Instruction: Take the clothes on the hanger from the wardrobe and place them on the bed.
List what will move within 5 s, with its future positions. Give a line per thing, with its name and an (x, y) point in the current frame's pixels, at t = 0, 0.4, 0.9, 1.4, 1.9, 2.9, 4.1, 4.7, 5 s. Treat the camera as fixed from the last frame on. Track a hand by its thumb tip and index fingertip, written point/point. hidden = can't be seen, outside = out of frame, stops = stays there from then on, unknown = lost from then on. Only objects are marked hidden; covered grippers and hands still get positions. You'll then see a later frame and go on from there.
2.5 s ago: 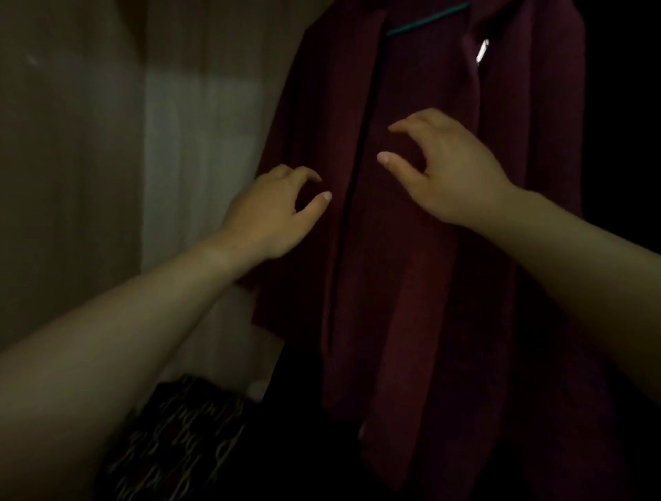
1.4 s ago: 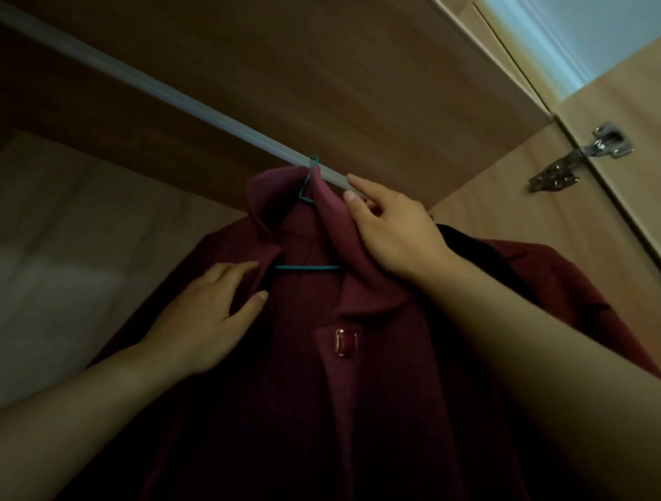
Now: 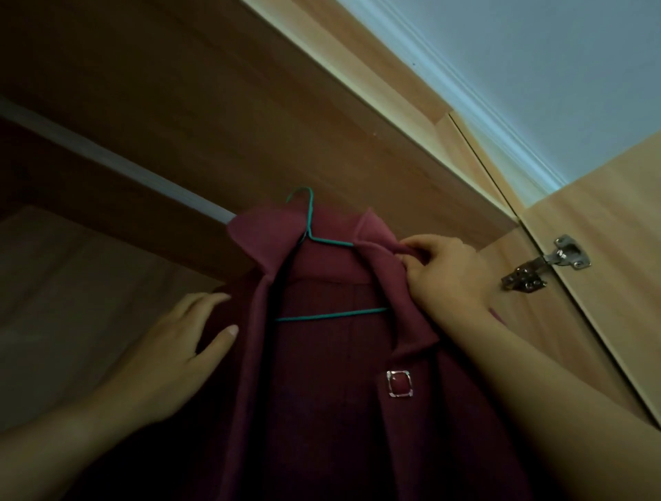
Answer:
plum coat on teal hanger: (330, 403) outside hidden hidden hidden hidden hidden hidden hidden
left hand: (232, 324)/(229, 285) (245, 253)/(214, 198) outside unknown
right hand: (401, 247)/(399, 237) (469, 365)/(464, 358) unknown

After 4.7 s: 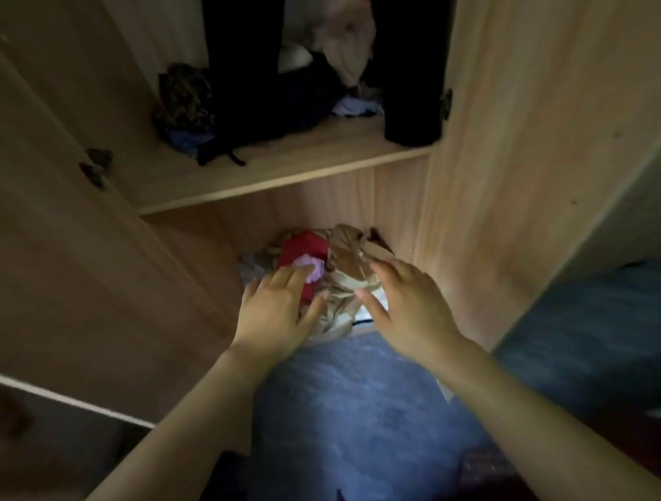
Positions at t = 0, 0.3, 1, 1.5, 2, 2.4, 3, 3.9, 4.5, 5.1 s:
black trousers on orange hanger: (248, 62) (248, 62) (248, 62) (248, 62) outside outside outside (324, 39) (362, 389) outside
left hand: (324, 293)/(310, 270) (268, 99)/(259, 84) outside outside outside outside outside outside (475, 327)/(491, 324) outside
right hand: (358, 289)/(373, 273) (298, 81)/(320, 65) outside outside outside outside outside outside outside unknown

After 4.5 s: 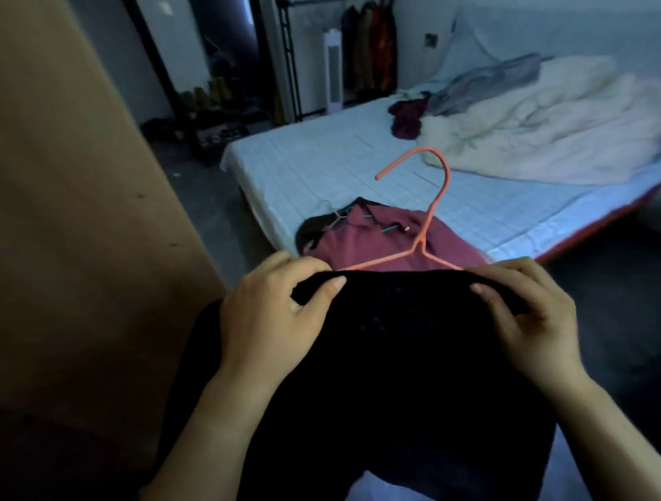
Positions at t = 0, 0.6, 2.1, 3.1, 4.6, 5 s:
black trousers on orange hanger: (382, 398) (505, 274) (376, 210) stops
left hand: (344, 276)/(333, 272) (475, 204)/(463, 209) (380, 216)/(359, 233) outside unknown
right hand: (478, 282)/(467, 267) (562, 202)/(556, 193) (385, 203)/(371, 203) outside unknown

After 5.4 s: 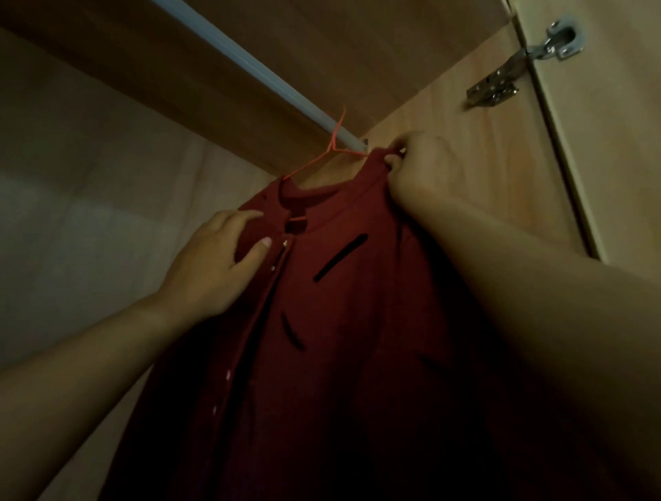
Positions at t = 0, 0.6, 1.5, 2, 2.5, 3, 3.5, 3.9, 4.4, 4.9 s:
red black-dashed cardigan on orange hanger: (320, 362) outside hidden hidden hidden hidden hidden hidden hidden hidden
left hand: (270, 239)/(262, 211) (195, 245)/(197, 209) unknown
right hand: (393, 149)/(394, 149) (370, 239)/(363, 231) unknown

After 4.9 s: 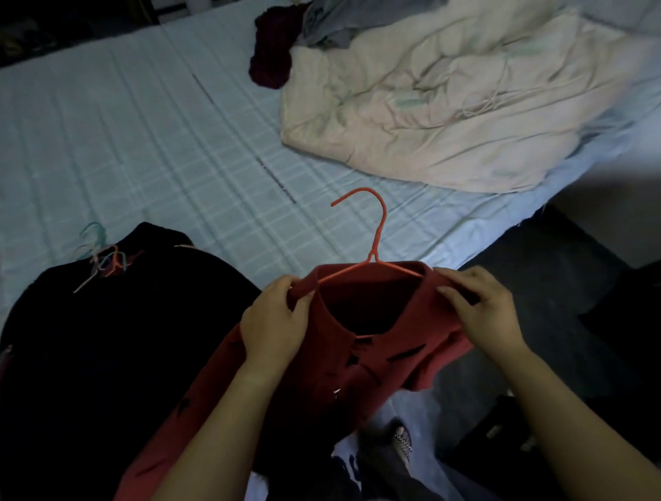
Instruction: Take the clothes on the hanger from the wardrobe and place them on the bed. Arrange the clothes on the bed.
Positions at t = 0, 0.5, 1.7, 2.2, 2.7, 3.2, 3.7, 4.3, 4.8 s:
black trousers on orange hanger: (114, 372) (114, 372) (114, 372) (114, 372) (114, 372) (114, 372) (114, 372) (217, 385) (223, 390)
red black-dashed cardigan on orange hanger: (330, 372) (477, 221) (482, 63) (423, 172) stops
left hand: (311, 284)/(305, 287) (404, 146)/(398, 153) outside (445, 90)/(424, 95) (332, 211)/(304, 221) (138, 389)/(121, 396) (41, 322)/(40, 325) (26, 321)/(18, 316) (19, 369)/(2, 341)
right hand: (441, 290)/(437, 268) (534, 102)/(530, 81) outside (466, 76)/(456, 83) (348, 186)/(332, 189) (176, 330)/(172, 311) (135, 267)/(140, 248) (133, 265)/(136, 258) (185, 314)/(182, 309)

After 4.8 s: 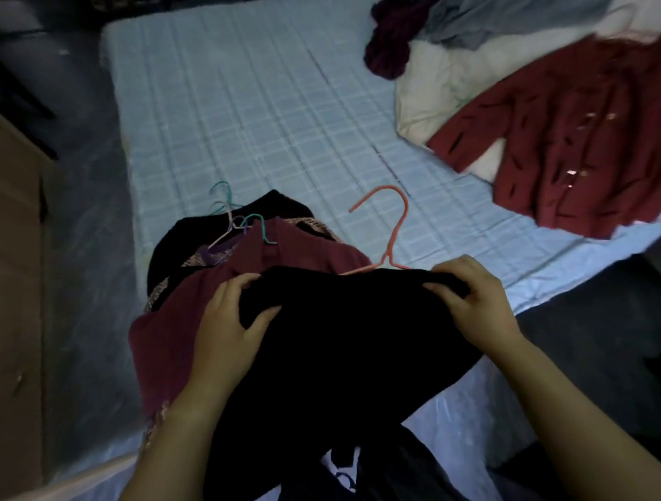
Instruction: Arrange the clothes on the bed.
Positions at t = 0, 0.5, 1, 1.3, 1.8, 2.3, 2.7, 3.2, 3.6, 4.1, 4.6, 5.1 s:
plum coat on teal hanger: (191, 320) (191, 320) (191, 320) (191, 320) (191, 320) (191, 320) (269, 312) (298, 319) (514, 340) outside outside outside
black trousers on orange hanger: (336, 362) (463, 322) (473, 229) (454, 227) (408, 265) (442, 230) stops
left hand: (276, 307)/(264, 279) (576, 265)/(560, 244) (559, 142)/(545, 133) (488, 105)/(472, 99) (403, 172)/(378, 168) (283, 242)/(268, 246) (241, 252)/(234, 256) (271, 259)/(256, 273) (495, 243)/(450, 250) outside outside outside
right hand: (425, 285)/(427, 280) outside outside (586, 58)/(586, 52) (441, 155)/(437, 146) (324, 232)/(318, 225) (298, 248)/(300, 236) (319, 251)/(324, 251) (539, 262)/(521, 245) outside outside outside

